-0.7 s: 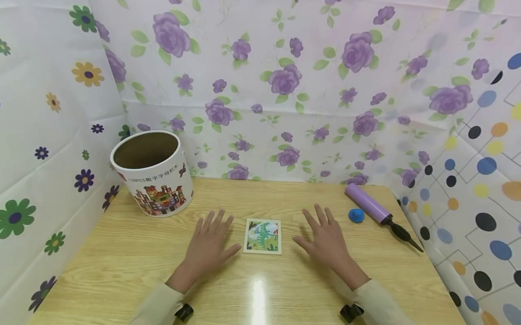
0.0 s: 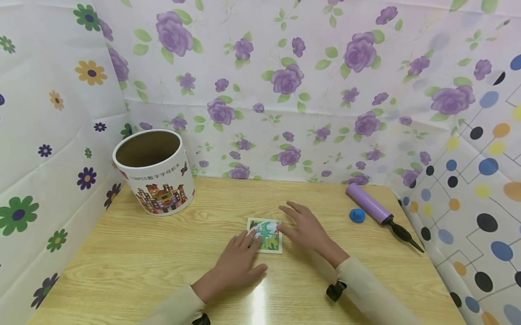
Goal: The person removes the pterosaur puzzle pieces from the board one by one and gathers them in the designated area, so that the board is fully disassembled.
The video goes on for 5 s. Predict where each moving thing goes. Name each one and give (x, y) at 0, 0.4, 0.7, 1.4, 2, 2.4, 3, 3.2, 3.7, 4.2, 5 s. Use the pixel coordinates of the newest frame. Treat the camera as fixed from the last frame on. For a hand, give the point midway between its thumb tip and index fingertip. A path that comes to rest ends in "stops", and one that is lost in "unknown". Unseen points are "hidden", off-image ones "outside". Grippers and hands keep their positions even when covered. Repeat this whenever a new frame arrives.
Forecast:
dark green and pale blue corner puzzle piece: (255, 224) (255, 224) (255, 224) (255, 223) (255, 223) (255, 223) (255, 223) (255, 223) (254, 223) (268, 218) (293, 223)
left hand: (261, 248) (270, 251) stops
right hand: (275, 215) (266, 211) (259, 213) (250, 222) (250, 223) (250, 222) (250, 220) (249, 221) (250, 218) (265, 210) (289, 215)

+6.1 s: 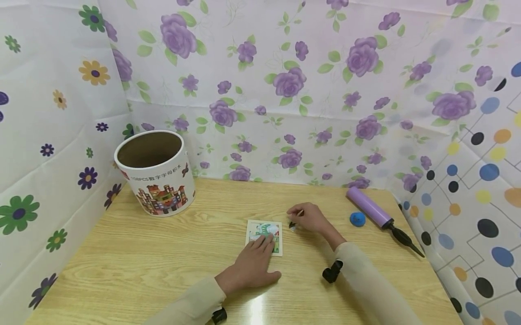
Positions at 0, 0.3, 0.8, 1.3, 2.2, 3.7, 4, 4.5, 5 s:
puzzle edge piece with pterosaur head: (265, 227) (265, 227) (265, 227) (264, 227) (265, 226) (304, 226) stops
right hand: (284, 214) (272, 215) (260, 220) (259, 223) (260, 221) (301, 219) (303, 221) (301, 221) (296, 217)

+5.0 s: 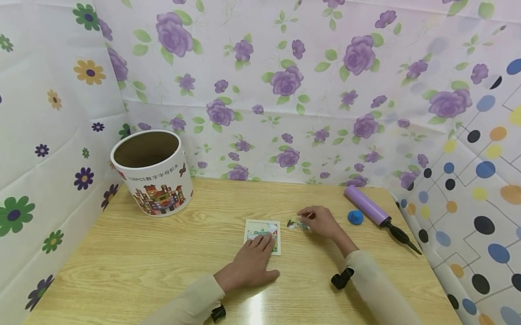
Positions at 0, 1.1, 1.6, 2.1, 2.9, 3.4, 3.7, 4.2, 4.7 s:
pale sky corner puzzle piece: (273, 227) (273, 227) (272, 228) (271, 227) (287, 223) (311, 225) (319, 227) stops
right hand: (294, 216) (266, 222) (265, 226) (266, 226) (284, 217) (305, 218) (314, 219) stops

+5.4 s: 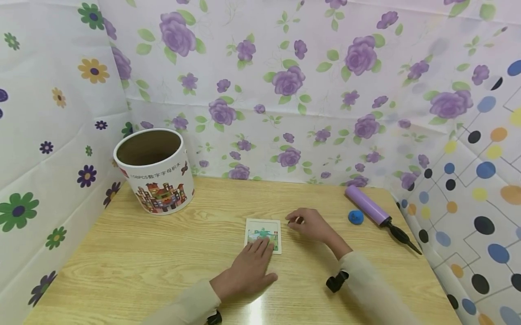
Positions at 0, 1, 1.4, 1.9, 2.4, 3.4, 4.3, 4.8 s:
pale blue puzzle edge piece with wing: (253, 235) (253, 235) (253, 235) (254, 233) (260, 228) (293, 234) (293, 236) hidden
right hand: (284, 220) (249, 226) (247, 230) (247, 229) (254, 221) (287, 226) (286, 229) (279, 229)

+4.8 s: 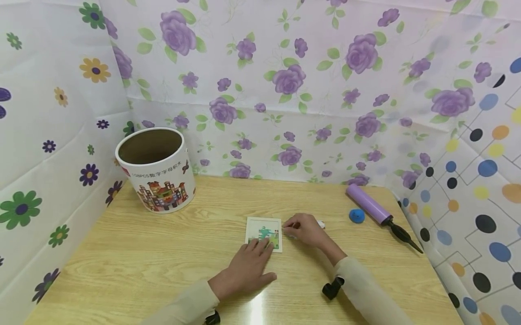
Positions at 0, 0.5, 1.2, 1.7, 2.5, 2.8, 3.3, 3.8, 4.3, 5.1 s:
teal pterosaur body puzzle piece: (265, 233) (265, 233) (265, 234) (264, 234) (264, 234) (265, 233) (280, 228) (298, 230) (307, 235) (307, 237)
right hand: (280, 227) (269, 227) (261, 226) (259, 226) (260, 226) (261, 223) (278, 218) (295, 221) (303, 226) (301, 227)

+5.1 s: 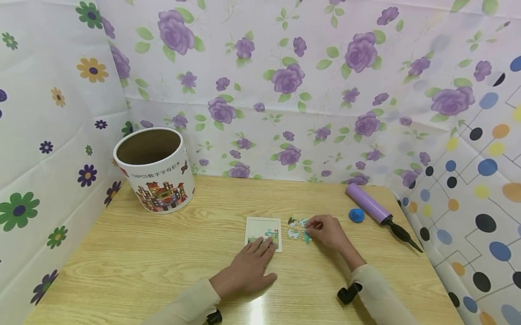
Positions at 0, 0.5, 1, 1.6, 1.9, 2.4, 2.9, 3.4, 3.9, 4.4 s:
puzzle edge piece with teal wing and red spot: (274, 233) (274, 233) (274, 233) (274, 232) (274, 232) (274, 232) (274, 231) (293, 230) (313, 233) (320, 235)
right hand: (301, 227) (285, 223) (270, 225) (268, 227) (267, 229) (268, 227) (269, 225) (288, 223) (307, 226) (315, 229)

